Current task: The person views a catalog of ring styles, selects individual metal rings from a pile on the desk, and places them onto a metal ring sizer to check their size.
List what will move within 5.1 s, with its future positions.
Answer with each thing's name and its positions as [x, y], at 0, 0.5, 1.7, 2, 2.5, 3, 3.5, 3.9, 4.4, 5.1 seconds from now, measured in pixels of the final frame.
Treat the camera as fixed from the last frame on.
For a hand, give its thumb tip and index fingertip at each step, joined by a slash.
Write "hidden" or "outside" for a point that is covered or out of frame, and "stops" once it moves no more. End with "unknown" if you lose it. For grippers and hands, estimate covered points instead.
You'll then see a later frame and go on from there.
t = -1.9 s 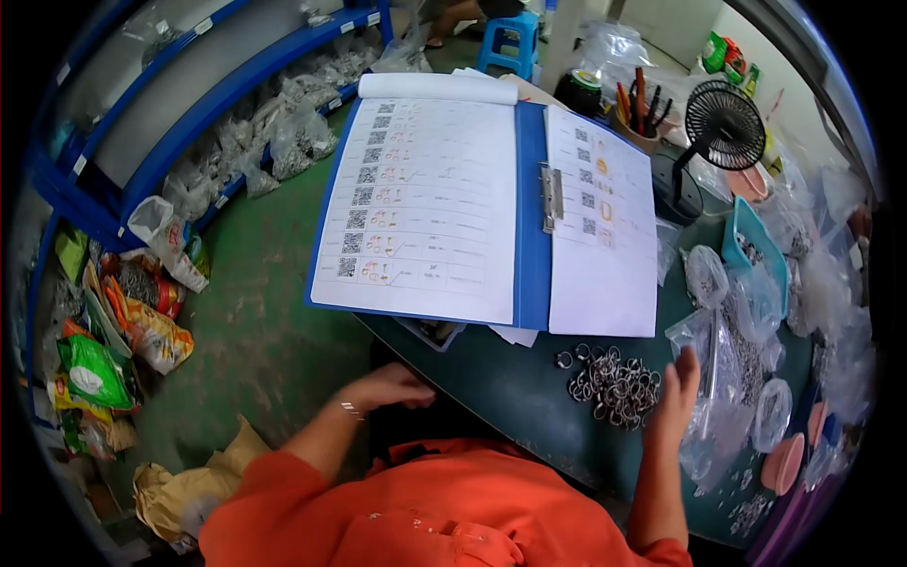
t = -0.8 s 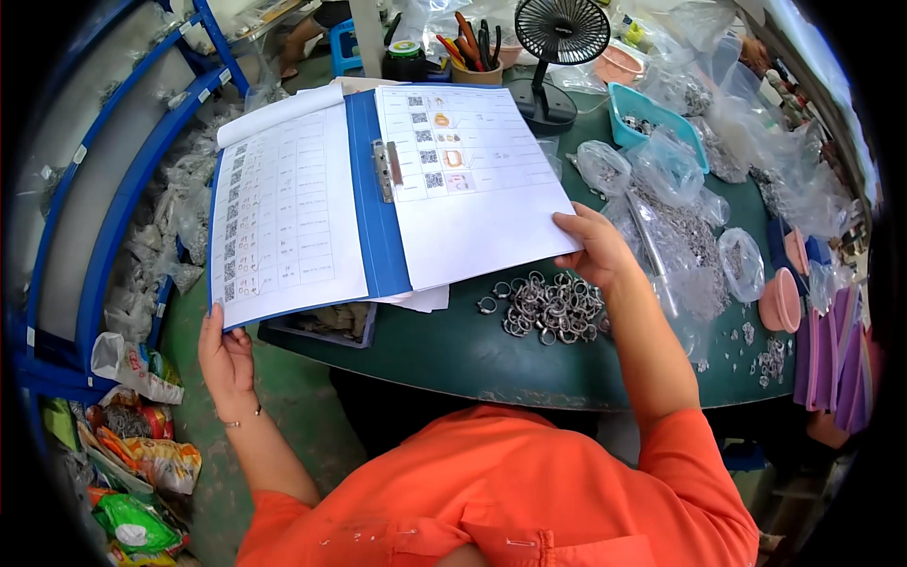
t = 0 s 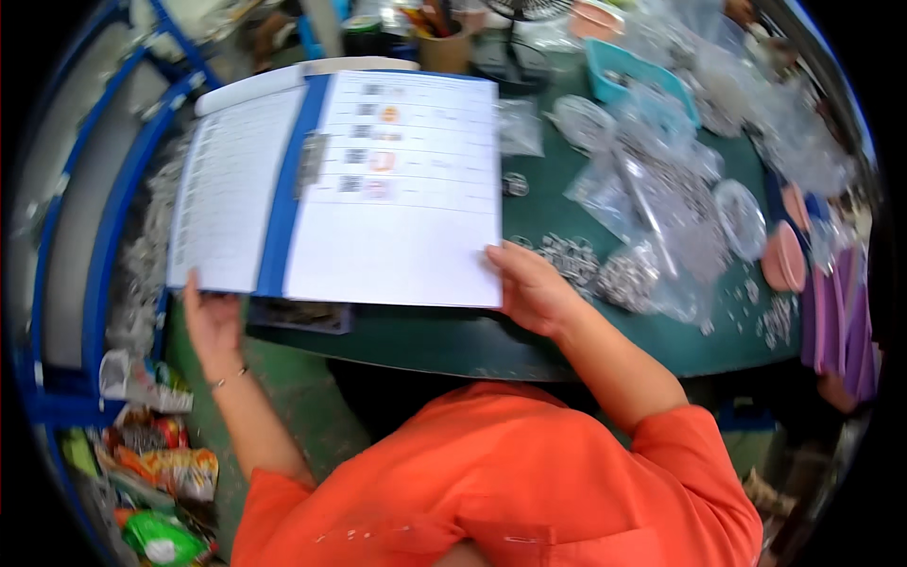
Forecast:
metal ring sizer rod: [642, 210] [642, 210] [642, 210] [642, 210] [633, 199] [709, 166] [639, 183] [626, 274] [584, 313] [555, 304]
pile of silver rings: [564, 262] [564, 262] [565, 309] [563, 304] [607, 298] stops
clear bag of rings: [649, 279] [646, 278] [686, 292] stops
silver ring: hidden hidden [557, 252] [557, 252] [557, 252] [551, 257] [582, 261] [558, 239] [564, 270] [574, 301]
left hand: [192, 270]/[199, 257] [191, 346]/[194, 331] [553, 356]/[560, 272] [509, 247]/[489, 210] [520, 282]/[519, 255] [546, 252]/[549, 237] [567, 263]/[572, 226] [555, 240]/[562, 218] [564, 281]/[567, 254] [578, 327]/[579, 291]
right hand: [486, 248]/[463, 244] [707, 212]/[707, 202] [565, 345]/[568, 283] [557, 346]/[568, 275] [663, 235]/[665, 227] [704, 220]/[709, 205] [643, 253]/[645, 233] [649, 343]/[659, 309] [629, 363]/[639, 328] [620, 349]/[616, 332]

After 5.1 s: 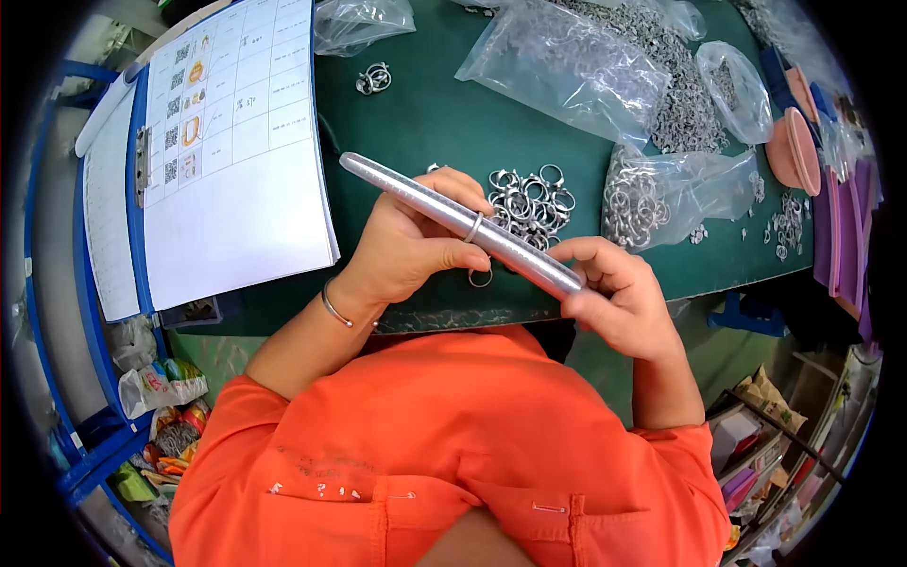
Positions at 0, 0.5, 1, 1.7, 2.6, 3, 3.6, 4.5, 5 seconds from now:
metal ring sizer rod: [468, 224] [460, 231] [504, 207] [606, 195] [553, 214] [535, 217] [471, 252] [609, 209] [605, 198]
silver ring: [475, 227] [486, 237] [537, 224] hidden hidden hidden hidden hidden hidden
silver ring: hidden hidden hidden [438, 163] [439, 156] [412, 141] [505, 262] [422, 81] hidden
left hand: [485, 265]/[482, 212] [498, 281]/[492, 222] [545, 267]/[537, 213] [381, 88]/[368, 61] [431, 163]/[443, 135] [416, 145]/[426, 109] [508, 317]/[526, 245] [435, 97]/[417, 67] [429, 184]/[423, 171]
right hand: [560, 288]/[557, 260] [555, 287]/[559, 244] [579, 295]/[593, 248] [634, 295]/[650, 249] [595, 298]/[611, 257] [586, 304]/[602, 260] [559, 324]/[573, 276] [625, 305]/[633, 266] [624, 302]/[636, 260]

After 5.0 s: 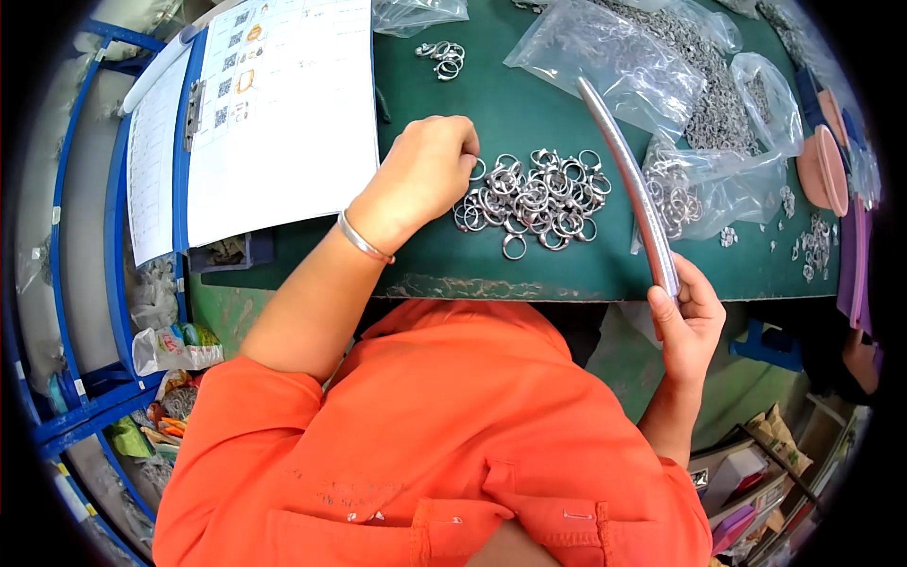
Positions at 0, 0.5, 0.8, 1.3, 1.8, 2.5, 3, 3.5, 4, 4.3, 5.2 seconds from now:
metal ring sizer rod: [638, 187] [550, 216] [511, 222] [569, 183] [605, 179] [632, 193] [617, 192] [594, 160] [574, 110] [578, 110] [536, 120]
silver ring: [475, 169] [520, 170] [542, 231] [605, 211] [626, 198] hidden hidden hidden hidden hidden hidden
silver ring: hidden hidden hidden hidden hidden hidden [493, 170] [495, 163] [519, 194] [524, 195] [528, 220]
left hand: [470, 158]/[465, 146] [500, 186]/[513, 155] [524, 264]/[536, 215] [584, 218]/[591, 194] [615, 199]/[616, 189] [495, 80]/[478, 69] [487, 152]/[481, 152] [493, 143]/[493, 152] [509, 171]/[522, 181] [505, 175]/[512, 176] [513, 208]/[521, 205]
right hand: [651, 291]/[665, 252] [600, 304]/[619, 258] [582, 300]/[598, 254] [615, 297]/[624, 251] [644, 284]/[628, 246] [643, 281]/[661, 246] [632, 281]/[650, 244] [596, 270]/[609, 231] [540, 219]/[568, 172] [549, 221]/[580, 171] [549, 235]/[568, 182]

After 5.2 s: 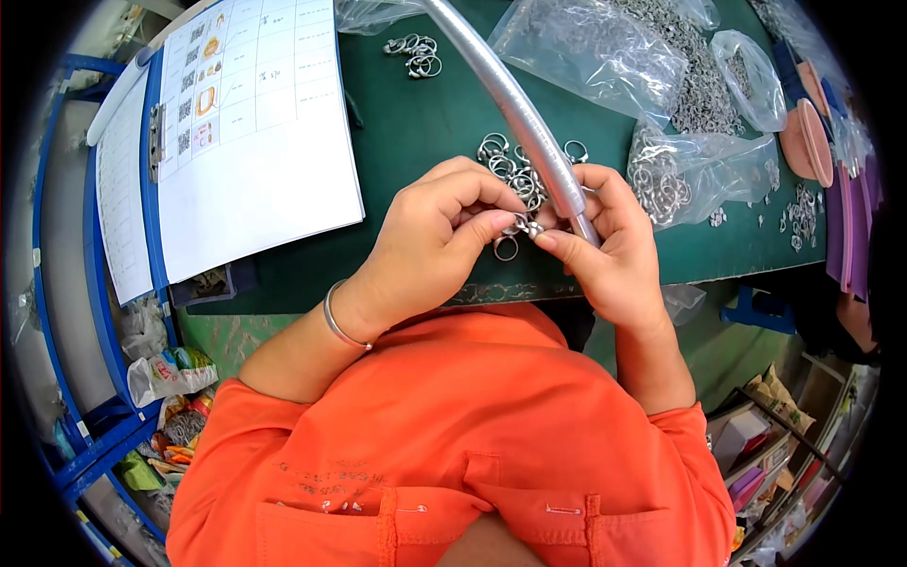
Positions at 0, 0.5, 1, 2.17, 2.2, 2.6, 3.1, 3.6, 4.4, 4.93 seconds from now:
metal ring sizer rod: [520, 116] [523, 116] [481, 104] [573, 131] [579, 130] [609, 133] [611, 145] [594, 145] [549, 96] [563, 84]
silver ring: [520, 223] [513, 225] [504, 214] [454, 122] [453, 118] hidden hidden hidden hidden hidden
silver ring: hidden hidden hidden hidden hidden [494, 144] [487, 147] [483, 156] [509, 196] [511, 188]
left hand: [504, 212]/[511, 207] [502, 217]/[514, 210] [488, 195]/[495, 201] [421, 123]/[433, 109] [420, 120]/[431, 104] [400, 74]/[391, 61] [479, 153]/[473, 136] [480, 156]/[473, 143] [495, 188]/[503, 173] [488, 169]/[499, 176]
right hand: [542, 235]/[558, 179] [542, 237]/[558, 178] [542, 242]/[556, 191] [588, 256]/[598, 210] [594, 254]/[603, 210] [615, 250]/[621, 214] [616, 259]/[623, 222] [600, 260]/[609, 218] [544, 186]/[557, 138] [553, 180]/[569, 134]

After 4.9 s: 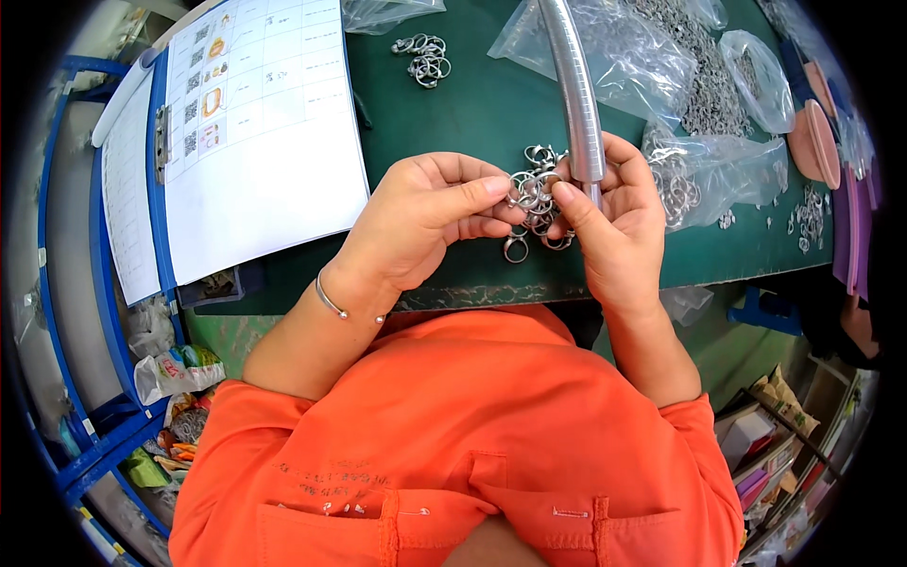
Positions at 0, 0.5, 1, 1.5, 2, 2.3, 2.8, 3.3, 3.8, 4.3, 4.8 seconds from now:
metal ring sizer rod: [574, 85] [565, 103] [648, 108] [651, 121] [635, 123] [637, 123] [619, 109] [626, 99] [623, 125] [635, 111] [634, 107]
silver ring: [522, 190] [513, 178] [429, 100] [428, 86] [428, 86] [428, 86] [428, 86] hidden hidden hidden hidden
silver ring: hidden hidden hidden [497, 181] [480, 146] [461, 131] [473, 125] [521, 179] [521, 214] [537, 186] [567, 203]
left hand: [498, 171]/[510, 179] [497, 175]/[503, 174] [439, 103]/[426, 85] [493, 179]/[473, 175] [467, 145]/[487, 140] [460, 132]/[463, 120] [472, 113]/[475, 111] [527, 170]/[526, 161] [523, 212]/[526, 202] [526, 194]/[525, 182] [561, 202]/[558, 200]
right hand: [564, 183]/[580, 136] [562, 206]/[581, 153] [628, 219]/[643, 183] [631, 234]/[648, 198] [622, 239]/[636, 201] [621, 240]/[637, 200] [611, 229]/[626, 189] [602, 203]/[625, 168] [588, 219]/[616, 186] [622, 205]/[644, 167] [623, 198]/[649, 161]

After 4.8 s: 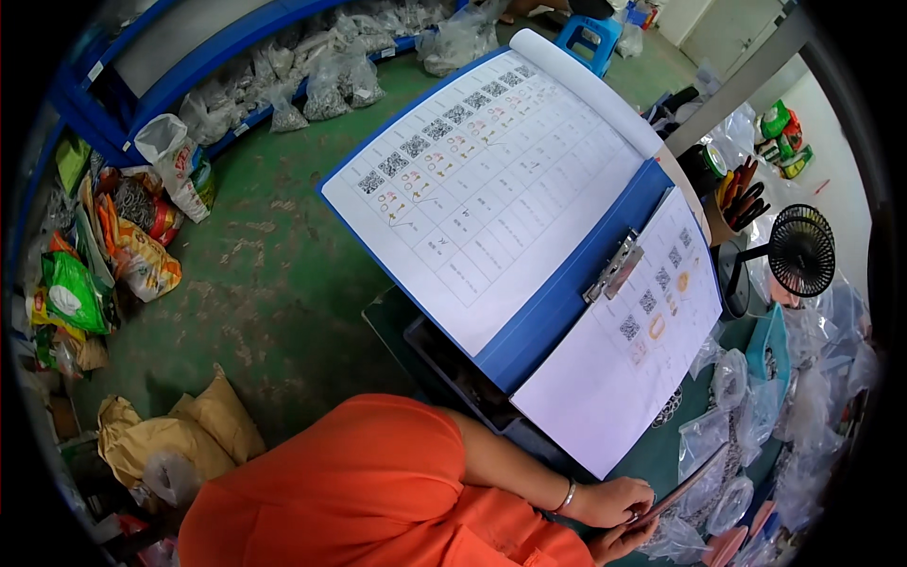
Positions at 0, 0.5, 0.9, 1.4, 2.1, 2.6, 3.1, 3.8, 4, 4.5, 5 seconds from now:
metal ring sizer rod: [680, 489] [685, 486] [681, 489] [683, 486] [679, 490] [682, 486] [690, 491] [627, 543] [622, 541] [632, 532] [637, 530]
silver ring: [633, 516] [640, 512] [638, 514] [643, 509] [646, 501] [643, 512] [648, 501] [659, 498] [655, 501] [644, 522] [633, 535]
left hand: [631, 512]/[633, 512] [637, 519]/[641, 515] [633, 514]/[636, 510] [638, 517]/[638, 509] [641, 507]/[635, 507] [638, 518]/[636, 516] [644, 510]/[640, 508] [654, 501]/[651, 499] [654, 502]/[653, 498] [632, 533]/[655, 509] [620, 545]/[646, 520]
right hand: [635, 520]/[657, 512] [634, 519]/[653, 513] [630, 522]/[651, 514] [632, 517]/[655, 511] [631, 524]/[656, 517] [628, 523]/[654, 515] [632, 527]/[659, 518] outside outside outside/[589, 566] [582, 562]/[594, 558]

